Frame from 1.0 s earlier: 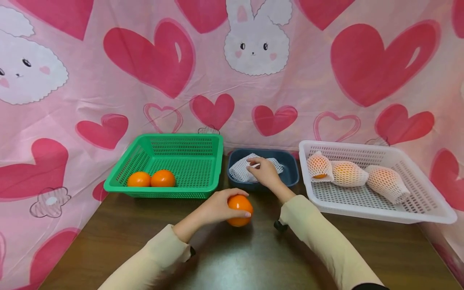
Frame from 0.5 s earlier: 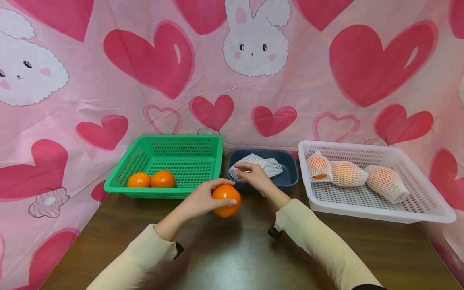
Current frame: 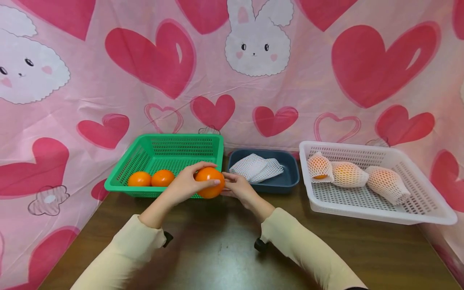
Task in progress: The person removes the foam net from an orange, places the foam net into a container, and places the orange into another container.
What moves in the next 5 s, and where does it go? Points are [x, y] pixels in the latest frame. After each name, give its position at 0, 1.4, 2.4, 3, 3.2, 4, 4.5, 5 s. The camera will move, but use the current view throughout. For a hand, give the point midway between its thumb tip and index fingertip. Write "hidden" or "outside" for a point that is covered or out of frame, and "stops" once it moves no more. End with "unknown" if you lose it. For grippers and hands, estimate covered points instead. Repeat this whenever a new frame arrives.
orange: [210, 183] [193, 177] [194, 179] stops
left hand: [216, 174] [199, 174] [199, 177] [200, 174] [200, 173] [204, 160] [224, 164] [249, 170]
right hand: [220, 179] [217, 180] [217, 180] [218, 180] [219, 180] [235, 175] [273, 170] [309, 163]

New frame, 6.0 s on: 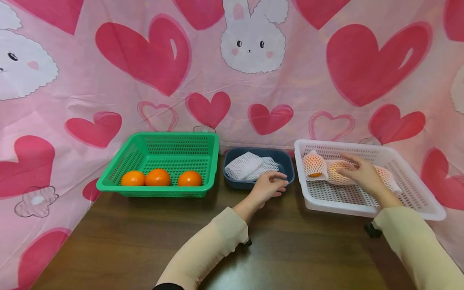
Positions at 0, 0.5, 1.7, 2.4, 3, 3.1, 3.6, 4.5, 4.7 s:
orange: [339, 172] [339, 172] [342, 176] [345, 179] [348, 181] [347, 180] [335, 180] [304, 187] [297, 191]
white foam net: [337, 172] [338, 172] [340, 176] [344, 180] [346, 181] [345, 181] [333, 182] [305, 188] [297, 192]
left hand: [289, 181] [304, 188] [309, 188] [309, 189] [308, 189] [307, 189] [305, 189] [276, 196] [271, 202]
right hand: [341, 162] [340, 171] [341, 176] [347, 181] [347, 182] [347, 182] [332, 181] [299, 187] [293, 191]

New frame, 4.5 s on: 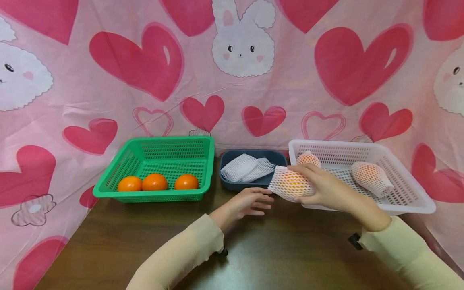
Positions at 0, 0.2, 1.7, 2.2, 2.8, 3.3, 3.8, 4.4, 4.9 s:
orange: [294, 184] [288, 188] [257, 208] [254, 215] [258, 218] [259, 218] [255, 215] [256, 216] [250, 212]
white foam net: [291, 184] [284, 188] [254, 207] [252, 214] [257, 216] [258, 217] [255, 213] [255, 213] [250, 208]
left hand: [271, 196] [267, 202] [245, 208] [244, 208] [252, 209] [252, 210] [250, 202] [252, 209] [246, 201]
right hand: [293, 186] [287, 190] [256, 209] [253, 211] [257, 207] [259, 205] [257, 201] [261, 212] [254, 204]

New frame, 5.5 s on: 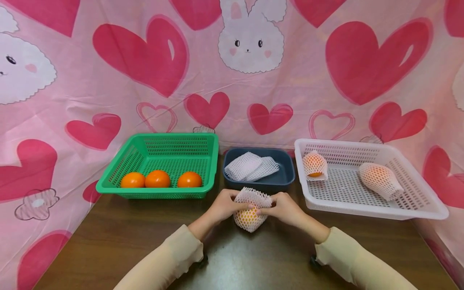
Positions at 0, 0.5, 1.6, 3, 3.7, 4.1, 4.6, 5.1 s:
orange: [249, 214] [246, 214] [242, 216] [242, 213] [242, 212] [242, 212] [242, 212] [237, 206]
white foam net: [251, 209] [248, 205] [250, 196] [270, 160] [263, 164] [265, 170] [264, 169] [268, 172]
right hand: [261, 215] [256, 208] [253, 194] [282, 158] [269, 162] [262, 174] [263, 172] [257, 163]

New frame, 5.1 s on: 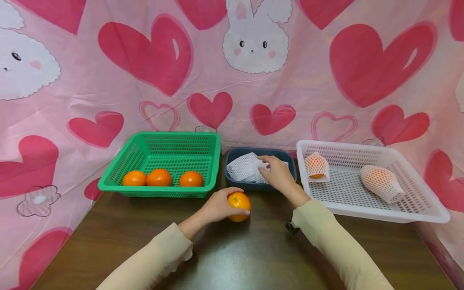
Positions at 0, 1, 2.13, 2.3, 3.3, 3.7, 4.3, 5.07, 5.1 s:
orange: [239, 206] [204, 184] [162, 160] [157, 158] [155, 162] [158, 163] stops
left hand: [246, 202] [212, 177] [164, 150] [158, 148] [151, 155] [156, 157] stops
right hand: [258, 163] [222, 177] [213, 180] [212, 180] [215, 183] [218, 183] [218, 183] [224, 178] [225, 178]

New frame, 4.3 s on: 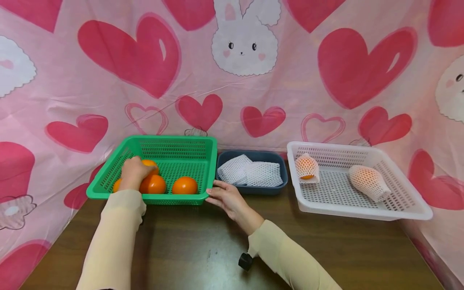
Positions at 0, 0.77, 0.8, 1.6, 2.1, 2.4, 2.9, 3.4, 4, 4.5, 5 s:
left hand: [145, 167] [145, 164] [145, 163] [175, 146] [209, 153] [227, 160] [251, 169] [275, 181] [297, 183] [300, 185] [300, 186]
right hand: [209, 187] [216, 182] [216, 181] [240, 178] [267, 174] [289, 164] [314, 154] [321, 158] [314, 163] [313, 168] [313, 169]

